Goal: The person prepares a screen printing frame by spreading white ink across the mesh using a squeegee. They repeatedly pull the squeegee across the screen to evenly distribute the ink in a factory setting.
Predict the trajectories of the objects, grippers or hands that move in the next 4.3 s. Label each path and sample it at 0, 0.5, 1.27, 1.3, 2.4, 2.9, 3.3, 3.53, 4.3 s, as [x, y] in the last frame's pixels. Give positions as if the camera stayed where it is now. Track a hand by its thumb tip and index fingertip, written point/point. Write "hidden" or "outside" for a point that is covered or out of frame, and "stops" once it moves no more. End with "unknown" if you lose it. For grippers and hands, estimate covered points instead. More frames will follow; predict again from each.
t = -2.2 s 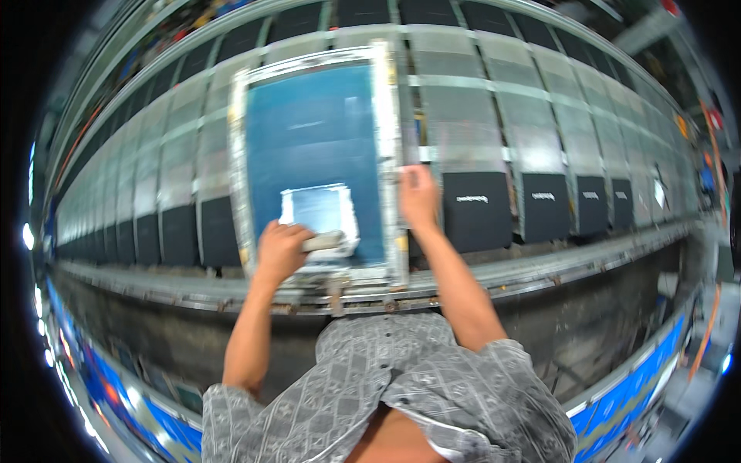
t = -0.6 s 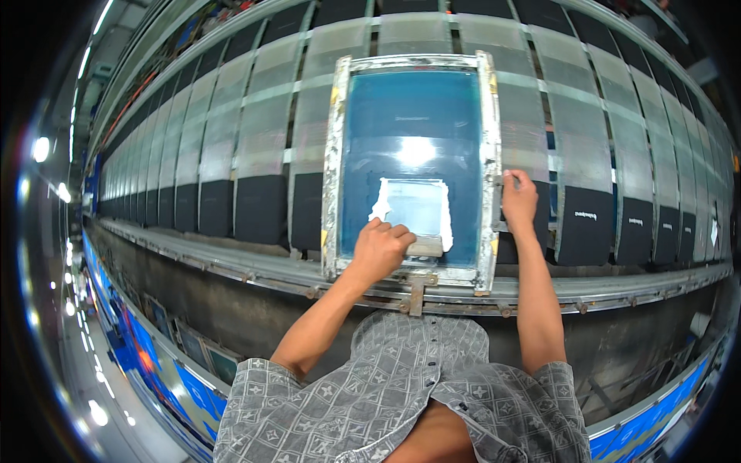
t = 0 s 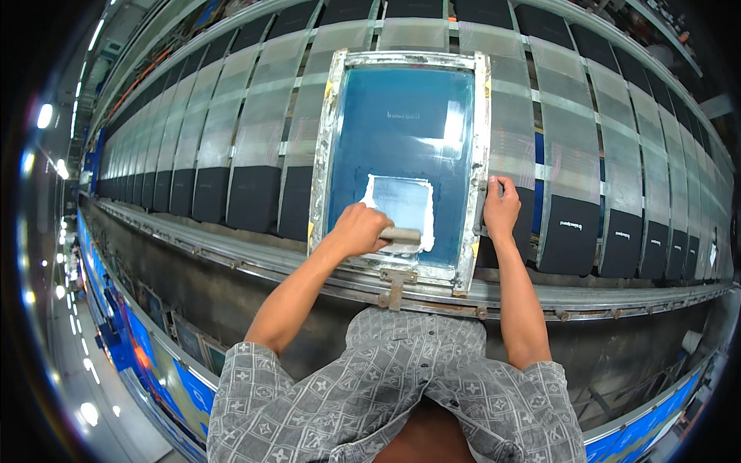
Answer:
metal screen printing frame with blue mesh: [401, 164] [400, 166] [377, 164] [364, 163] [319, 163] [317, 162] [252, 157] [261, 157] [260, 163]
gray ink-stained squeegee: [393, 234] [396, 239] [373, 237] [360, 234] [317, 177] [307, 229] [248, 216] [247, 217] [256, 172]
left hand: [384, 237]/[387, 227] [384, 234]/[391, 228] [357, 243]/[368, 229] [346, 241]/[356, 228] [307, 189]/[311, 179] [292, 234]/[300, 222] [242, 222]/[245, 214] [241, 221]/[243, 211] [251, 183]/[253, 173]
right hand: [492, 178]/[494, 180] [490, 179]/[492, 182] [472, 171]/[474, 173] [457, 171]/[461, 173] [400, 168]/[406, 172] [393, 160]/[398, 163] [310, 163]/[316, 163] [314, 162]/[321, 165] [316, 164]/[324, 168]

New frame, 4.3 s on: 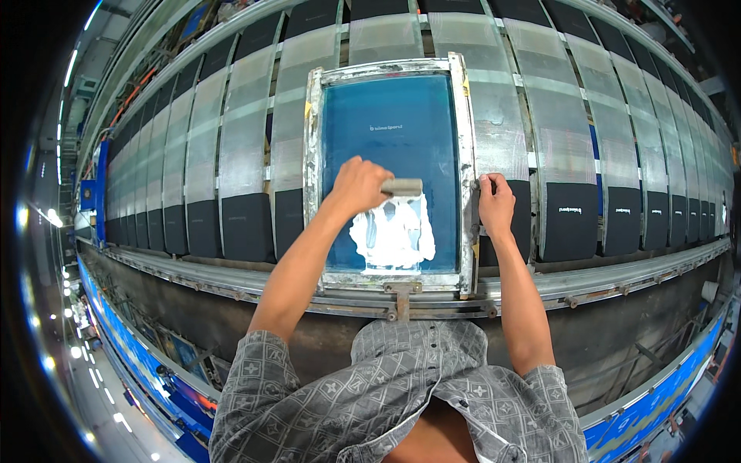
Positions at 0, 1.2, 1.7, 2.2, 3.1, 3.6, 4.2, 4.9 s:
metal screen printing frame with blue mesh: [390, 174] [309, 174] [311, 176] [309, 179] [248, 184] [247, 184] [249, 184] [262, 175]
gray ink-stained squeegee: [394, 186] [303, 216] [308, 233] [307, 248] [243, 198] [245, 209] [241, 213] [231, 250]
left hand: [387, 201]/[388, 188] [298, 226]/[297, 214] [300, 238]/[302, 228] [294, 256]/[302, 243] [240, 210]/[239, 202] [241, 218]/[241, 207] [236, 219]/[238, 210] [231, 264]/[224, 246]
right hand: [485, 175]/[487, 179] [389, 177]/[394, 178] [391, 175]/[397, 179] [389, 174]/[396, 177] [305, 181]/[312, 182] [304, 181]/[313, 183] [305, 180]/[314, 181] [310, 174]/[319, 175]

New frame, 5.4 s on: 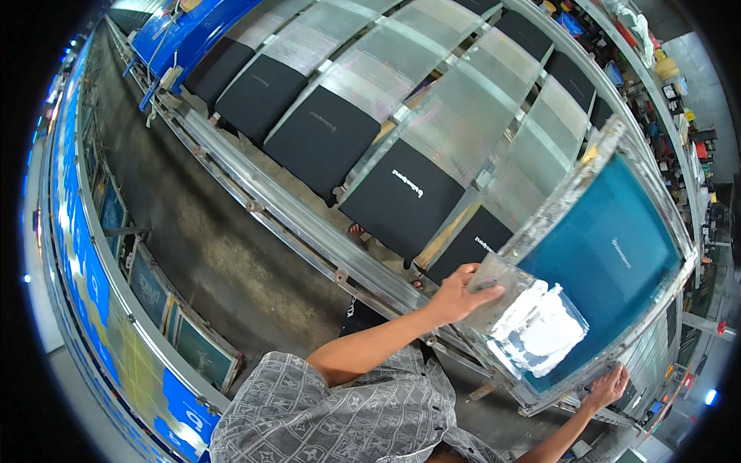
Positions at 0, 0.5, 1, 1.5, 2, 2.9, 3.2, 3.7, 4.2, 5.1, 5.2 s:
metal screen printing frame with blue mesh: [591, 273] [596, 348] [584, 350] [587, 347] [562, 371] [563, 348] [354, 299] [141, 290] [128, 257] [177, 60] [177, 61]
gray ink-stained squeegee: [502, 296] [516, 353] [505, 353] [505, 352] [512, 367] [492, 374] [248, 357] [158, 377] [124, 351] [108, 103] [110, 100]
left hand: [499, 292]/[495, 284] [513, 350]/[515, 350] [503, 351]/[512, 346] [504, 347]/[509, 351] [506, 370]/[507, 366] [479, 385]/[489, 369] [237, 365]/[237, 354] [166, 390]/[151, 377] [116, 364]/[115, 349] [91, 114]/[101, 101] [97, 103]/[109, 92]
right hand: [623, 368]/[621, 366] [607, 449]/[606, 449] [577, 437]/[573, 438] [573, 430]/[568, 431] [543, 446]/[539, 444] [547, 398]/[548, 389] [519, 383]/[522, 366] [168, 276]/[177, 258] [156, 225]/[169, 211] [198, 68]/[208, 70] [200, 67]/[211, 69]

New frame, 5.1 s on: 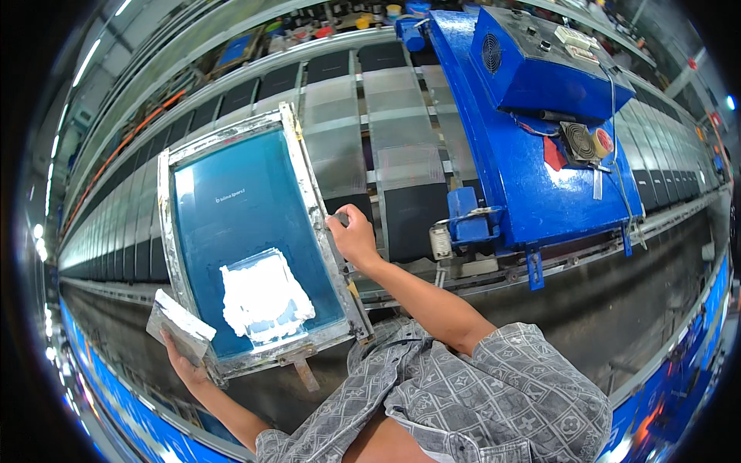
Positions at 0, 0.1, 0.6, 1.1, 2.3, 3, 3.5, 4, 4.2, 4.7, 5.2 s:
metal screen printing frame with blue mesh: [255, 241] [253, 243] [271, 268] [300, 283] [292, 269] [296, 273] [296, 273] [296, 273] [296, 273] [283, 276] [242, 290]
gray ink-stained squeegee: [179, 328] [177, 323] [202, 357] [236, 373] [302, 354] [293, 288] [304, 311] [319, 333] [310, 326] [299, 356] [247, 353]
left hand: [163, 347]/[165, 328] [162, 332]/[169, 315] [184, 360]/[194, 344] [215, 380]/[225, 363] [292, 365]/[294, 352] [291, 298]/[286, 292] [295, 319]/[291, 314] [307, 339]/[306, 333] [298, 330]/[297, 323] [284, 361]/[287, 350] [239, 360]/[237, 357]
right hand: [326, 220]/[335, 221] [323, 221]/[333, 220] [347, 234]/[357, 236] [393, 246]/[400, 246] [375, 246]/[381, 245] [305, 296]/[307, 283] [315, 315]/[313, 306] [324, 336]/[325, 325] [349, 290]/[360, 275] [352, 253]/[362, 258] [294, 274]/[305, 277]

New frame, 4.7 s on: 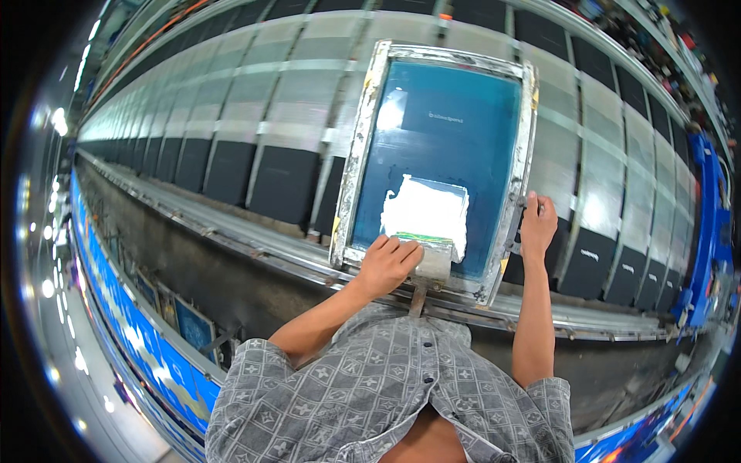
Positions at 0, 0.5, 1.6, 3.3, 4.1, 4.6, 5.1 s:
metal screen printing frame with blue mesh: [438, 166] [373, 152] [366, 146] [311, 144] [300, 136] [300, 136] [316, 142]
gray ink-stained squeegee: [423, 257] [349, 223] [370, 155] [288, 205] [293, 175] [285, 199] [288, 179]
left hand: [398, 253]/[414, 244] [331, 224]/[332, 220] [358, 163]/[356, 157] [278, 201]/[280, 194] [286, 179]/[283, 173] [282, 197]/[280, 191] [275, 182]/[284, 173]
right hand: [528, 191]/[527, 201] [457, 172]/[461, 180] [377, 168]/[385, 160] [373, 154]/[384, 161] [296, 182]/[300, 175] [289, 203]/[297, 192] [376, 148]/[386, 156]

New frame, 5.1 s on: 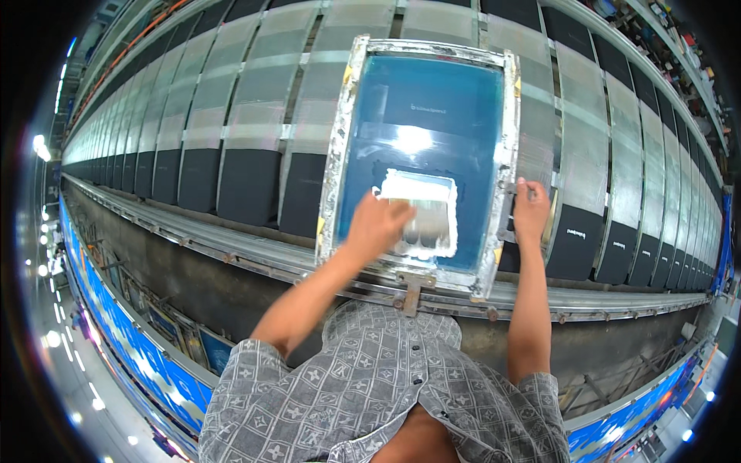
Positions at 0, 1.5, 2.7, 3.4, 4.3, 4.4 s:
metal screen printing frame with blue mesh: [424, 161] [331, 150] stops
gray ink-stained squeegee: [419, 218] [292, 218] [276, 182] [270, 197] [248, 205] [277, 202]
left hand: [397, 221]/[413, 211] [285, 227]/[286, 215] [271, 193]/[263, 184] [259, 207]/[260, 193] [242, 219]/[240, 206] [270, 215]/[269, 201]
right hand: [521, 180]/[523, 186] [383, 190]/[382, 184] [455, 280]/[460, 274] stops

